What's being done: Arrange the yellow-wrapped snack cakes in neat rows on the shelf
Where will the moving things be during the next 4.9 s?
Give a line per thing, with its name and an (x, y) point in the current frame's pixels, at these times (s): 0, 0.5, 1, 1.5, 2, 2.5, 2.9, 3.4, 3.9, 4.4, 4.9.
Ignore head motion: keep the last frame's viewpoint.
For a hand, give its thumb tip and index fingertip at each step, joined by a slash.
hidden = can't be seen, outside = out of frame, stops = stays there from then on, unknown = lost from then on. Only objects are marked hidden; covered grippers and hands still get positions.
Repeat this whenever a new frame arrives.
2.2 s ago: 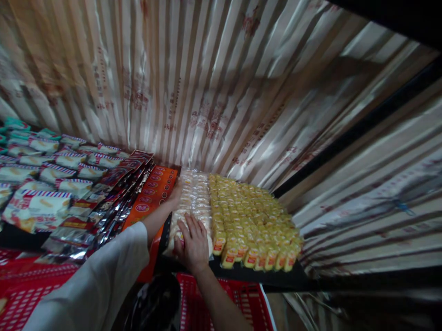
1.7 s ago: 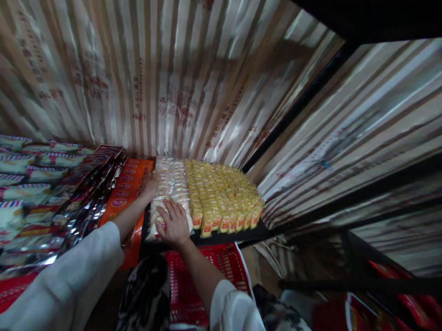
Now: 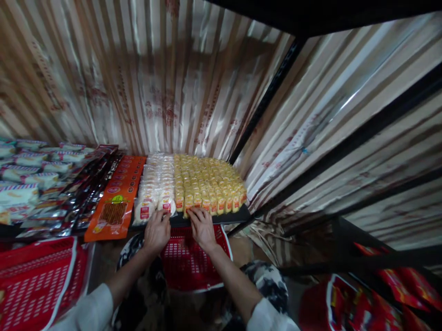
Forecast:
left hand: (167, 221)/(173, 214) (192, 222)/(197, 214) (199, 224)/(204, 214) (213, 220)/(218, 210) (212, 220)/(216, 209) (212, 219)/(216, 210) (211, 219)/(216, 210) (212, 219)/(215, 211) (210, 219)/(217, 209) (211, 220)/(216, 210) (223, 228)/(229, 219)
right hand: (193, 220)/(186, 209) (211, 214)/(205, 203) (211, 211)/(206, 200) (193, 182)/(193, 174) (187, 179)/(187, 171) (180, 175)/(180, 167) (179, 166)/(181, 159) (178, 161)/(181, 156) (206, 175)/(207, 167) (235, 212)/(236, 203) (241, 212)/(235, 205)

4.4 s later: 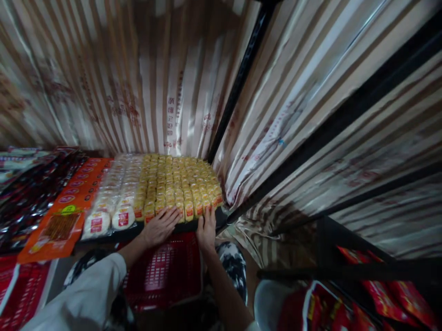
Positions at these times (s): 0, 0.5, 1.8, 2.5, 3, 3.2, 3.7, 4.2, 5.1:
left hand: (175, 228)/(182, 216) (187, 236)/(195, 225) (206, 229)/(211, 217) stops
right hand: (202, 217)/(207, 207) (208, 218)/(205, 208) (187, 174)/(191, 168) (185, 164)/(190, 159) (194, 163)/(202, 159) (196, 165)/(203, 161) (215, 195)/(221, 190) (218, 200)/(221, 191) (217, 203)/(219, 189)

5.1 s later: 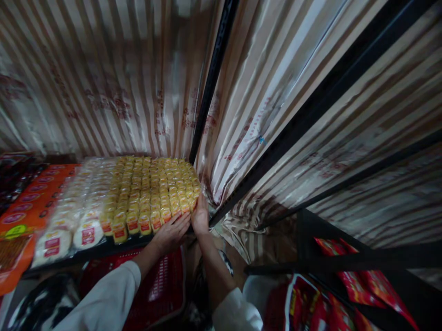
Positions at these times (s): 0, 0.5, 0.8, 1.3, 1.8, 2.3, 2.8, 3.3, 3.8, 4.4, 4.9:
left hand: (188, 237)/(192, 222) (188, 235)/(191, 223) (188, 236)/(192, 222) (188, 236)/(191, 223) (188, 236)/(192, 222) (188, 236)/(192, 221) (187, 235)/(192, 221) (188, 236)/(192, 221) (187, 234)/(192, 221) (179, 242)/(185, 231) (116, 256)/(122, 235)
right hand: (199, 206)/(201, 191) (197, 210)/(201, 194) (200, 202)/(205, 190) (204, 184)/(204, 180) (205, 181)/(205, 179) unknown

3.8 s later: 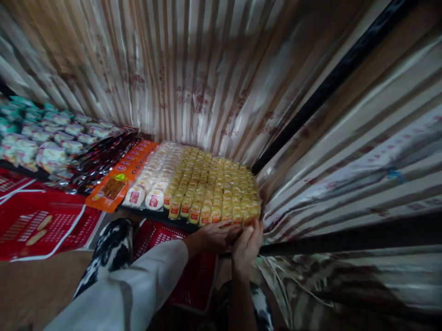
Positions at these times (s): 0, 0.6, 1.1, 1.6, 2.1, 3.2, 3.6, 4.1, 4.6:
yellow-wrapped snack cake: (249, 217) (249, 217) (249, 217) (249, 217) (249, 217) (253, 220) (259, 224) (256, 223) (252, 227)
left hand: (231, 247)/(240, 236) (222, 250)/(230, 242) (168, 229)/(176, 214) (164, 225)/(173, 211) (162, 225)/(173, 214) (252, 219)/(254, 211) (261, 224)/(262, 218) (258, 223)/(260, 223) (241, 234)/(248, 231)
right hand: (252, 228)/(255, 217) (236, 277)/(239, 260) (193, 234)/(197, 220) (171, 227)/(174, 210) (171, 221)/(181, 211) (240, 251)/(251, 236) (241, 248)/(256, 235) (242, 244)/(255, 228) (238, 239)/(251, 227)

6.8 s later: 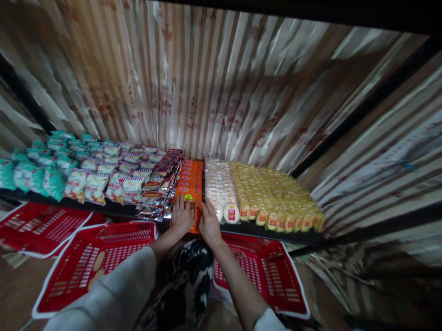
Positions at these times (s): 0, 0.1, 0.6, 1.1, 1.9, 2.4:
right hand: (204, 216)/(200, 201) (197, 207)/(194, 195) (185, 187)/(186, 175) (182, 181)/(185, 174) stops

